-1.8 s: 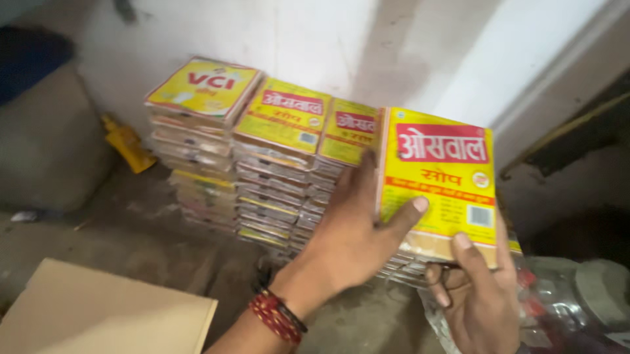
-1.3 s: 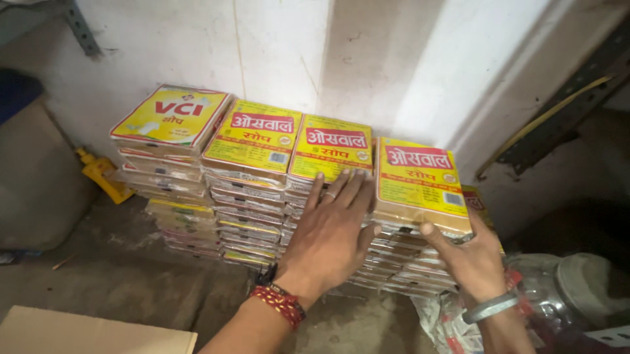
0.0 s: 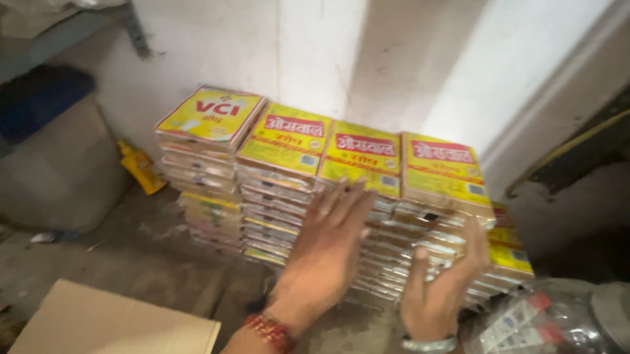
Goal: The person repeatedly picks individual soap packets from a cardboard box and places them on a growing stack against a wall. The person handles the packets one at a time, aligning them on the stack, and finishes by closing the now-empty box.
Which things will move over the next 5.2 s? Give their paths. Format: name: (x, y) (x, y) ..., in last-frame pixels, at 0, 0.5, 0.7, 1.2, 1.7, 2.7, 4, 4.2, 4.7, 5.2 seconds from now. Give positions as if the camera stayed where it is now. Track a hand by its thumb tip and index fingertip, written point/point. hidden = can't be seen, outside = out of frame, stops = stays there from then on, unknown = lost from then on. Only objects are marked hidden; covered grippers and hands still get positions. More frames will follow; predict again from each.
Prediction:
yellow Oswal soap packet: hidden outside outside outside outside (512, 249) (509, 231) (509, 225) (513, 228) hidden
left hand: (358, 234)/(368, 196) outside outside outside outside (428, 265)/(415, 215) (399, 242)/(435, 192) (402, 241)/(436, 194) (340, 305)/(365, 252) outside
right hand: (418, 249)/(463, 225) outside outside outside outside (564, 299)/(552, 245) (493, 263)/(549, 282) (479, 255)/(535, 270) (401, 276)/(415, 262) outside

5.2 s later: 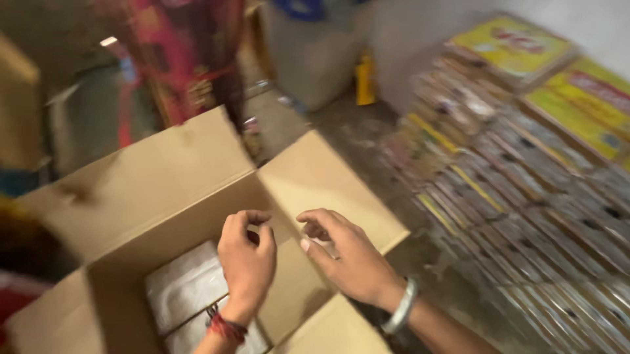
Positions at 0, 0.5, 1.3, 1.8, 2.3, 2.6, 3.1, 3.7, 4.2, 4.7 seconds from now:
yellow Oswal soap packet: (187, 285) (187, 285) (187, 285) (187, 285) (187, 285) (187, 285) (157, 296) (223, 253) (209, 223) (355, 204)
left hand: (266, 228)/(266, 220) (214, 297)/(224, 252) (208, 306)/(219, 259) (212, 270)/(218, 242) (239, 270)/(208, 236) (241, 266)/(202, 231) (215, 283)/(206, 253) (263, 288)/(257, 259) (209, 218)/(244, 221) (335, 183)/(346, 175)
right hand: (306, 242)/(303, 222) (272, 274)/(265, 252) (270, 280)/(266, 269) (272, 284)/(268, 273) (274, 282)/(271, 270) (272, 278)/(268, 265) (269, 271)/(267, 254) (293, 222)/(266, 248) (288, 248)/(263, 234) (396, 272)/(400, 222)

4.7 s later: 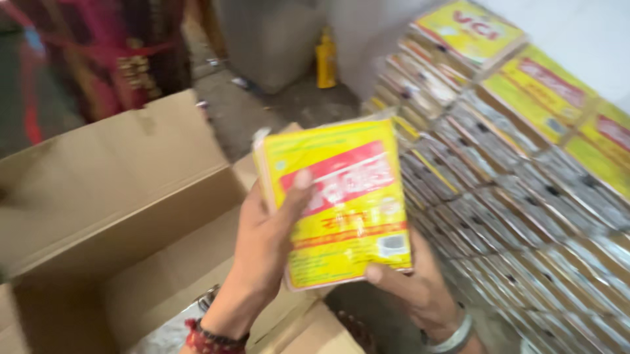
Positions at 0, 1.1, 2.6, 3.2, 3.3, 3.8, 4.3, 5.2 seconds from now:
yellow Oswal soap packet: (337, 204) outside outside stops
yellow Oswal soap packet: (169, 334) (169, 334) (169, 334) (169, 334) (169, 334) (169, 334) outside (232, 223)
left hand: (304, 176)/(315, 164) outside (580, 257)/outside (238, 238)/(229, 221) (224, 297)/(205, 263) outside/(197, 292) outside/(197, 285) (186, 197)/(226, 192)
right hand: (370, 265)/(370, 212) outside (597, 299)/outside (259, 235)/(252, 217) (232, 270)/(221, 241) (237, 281)/(229, 261) (240, 280)/(234, 265) (249, 258)/(248, 254)

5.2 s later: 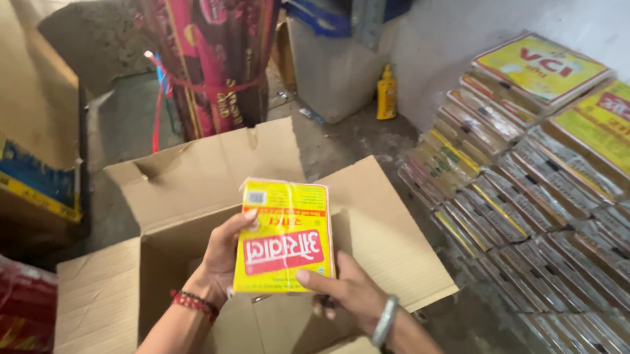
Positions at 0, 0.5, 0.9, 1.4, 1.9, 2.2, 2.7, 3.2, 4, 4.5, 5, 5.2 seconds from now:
yellow Oswal soap packet: (285, 237) (391, 264) (486, 289) outside outside outside outside outside outside hidden hidden hidden
brown cardboard box: (246, 280) (246, 280) (246, 280) (246, 280) (246, 280) (246, 280) (246, 280) (246, 280) (246, 280) (246, 280) (245, 250) (239, 250)
left hand: (250, 211)/(283, 211) (348, 254)/(363, 251) (484, 316)/(480, 271) outside outside outside outside outside outside (457, 282)/(481, 213) (193, 258)/(169, 215) (180, 254)/(163, 215)
right hand: (298, 274)/(297, 270) (444, 212)/(421, 211) (563, 341)/(506, 297) outside outside outside outside outside outside (496, 286)/(540, 258) (350, 279)/(344, 252) (344, 286)/(340, 260)

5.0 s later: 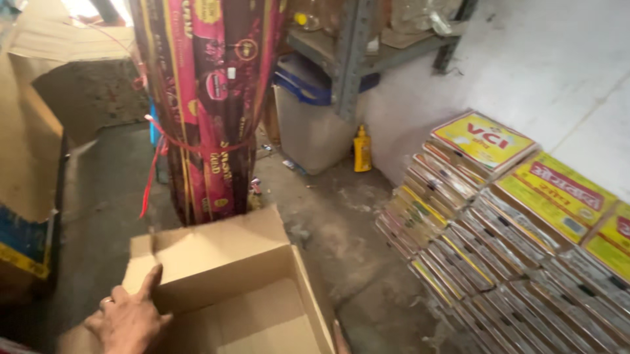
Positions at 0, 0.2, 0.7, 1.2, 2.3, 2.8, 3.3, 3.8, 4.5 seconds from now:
brown cardboard box: (231, 305) (225, 306) (220, 321) (164, 324) (59, 247) (2, 222) outside outside (16, 244)
left hand: (175, 315)/(154, 269) (161, 310)/(147, 270) (134, 281)/(131, 277) outside/(8, 296) (86, 174)/(87, 144) (94, 278)/(51, 194) outside (29, 311)/outside (4, 290)/(26, 218)
right hand: (335, 333)/(328, 304) (329, 340)/(324, 313) (337, 345)/(323, 327) outside (76, 178)/(74, 177) (69, 160)/(71, 151) (47, 230)/(38, 208) (46, 343)/(20, 226) (88, 250)/(107, 186)

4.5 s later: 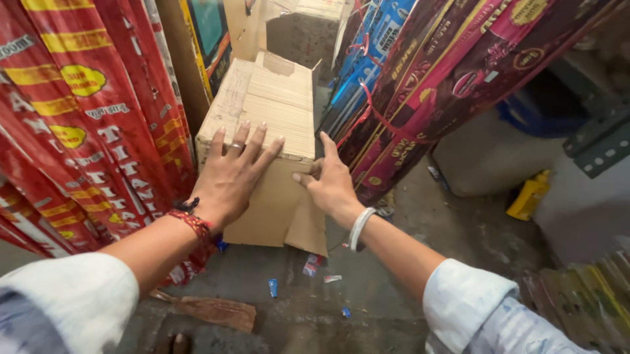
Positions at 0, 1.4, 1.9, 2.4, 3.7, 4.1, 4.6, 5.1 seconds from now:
left hand: (246, 181)/(280, 137) (271, 190)/(291, 134) (269, 195)/(294, 136) (270, 200)/(298, 139) (288, 180)/(282, 135) (290, 188)/(289, 132) stops
right hand: (296, 178)/(324, 134) (302, 166)/(307, 153) (299, 169)/(306, 158) (302, 171)/(311, 161) (295, 137)/(293, 145) (299, 146)/(295, 151) (299, 143)/(294, 150) (289, 162)/(294, 146)

